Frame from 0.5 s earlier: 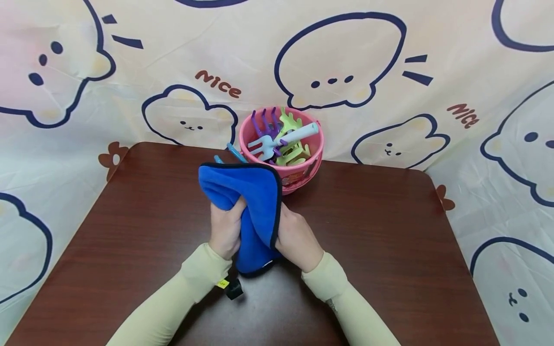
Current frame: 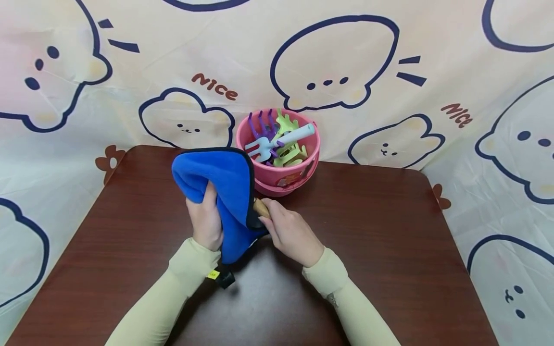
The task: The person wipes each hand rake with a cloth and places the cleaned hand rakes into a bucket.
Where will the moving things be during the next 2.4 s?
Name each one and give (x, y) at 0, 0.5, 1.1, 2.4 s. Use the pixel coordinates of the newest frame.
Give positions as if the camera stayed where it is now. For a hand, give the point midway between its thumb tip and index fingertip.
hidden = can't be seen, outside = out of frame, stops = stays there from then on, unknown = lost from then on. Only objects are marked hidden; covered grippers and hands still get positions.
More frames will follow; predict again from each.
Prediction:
blue hand rake with wooden handle: (260, 207) (253, 183) (323, 141) (276, 134)
right hand: (254, 212) (270, 204) (324, 169) (284, 145)

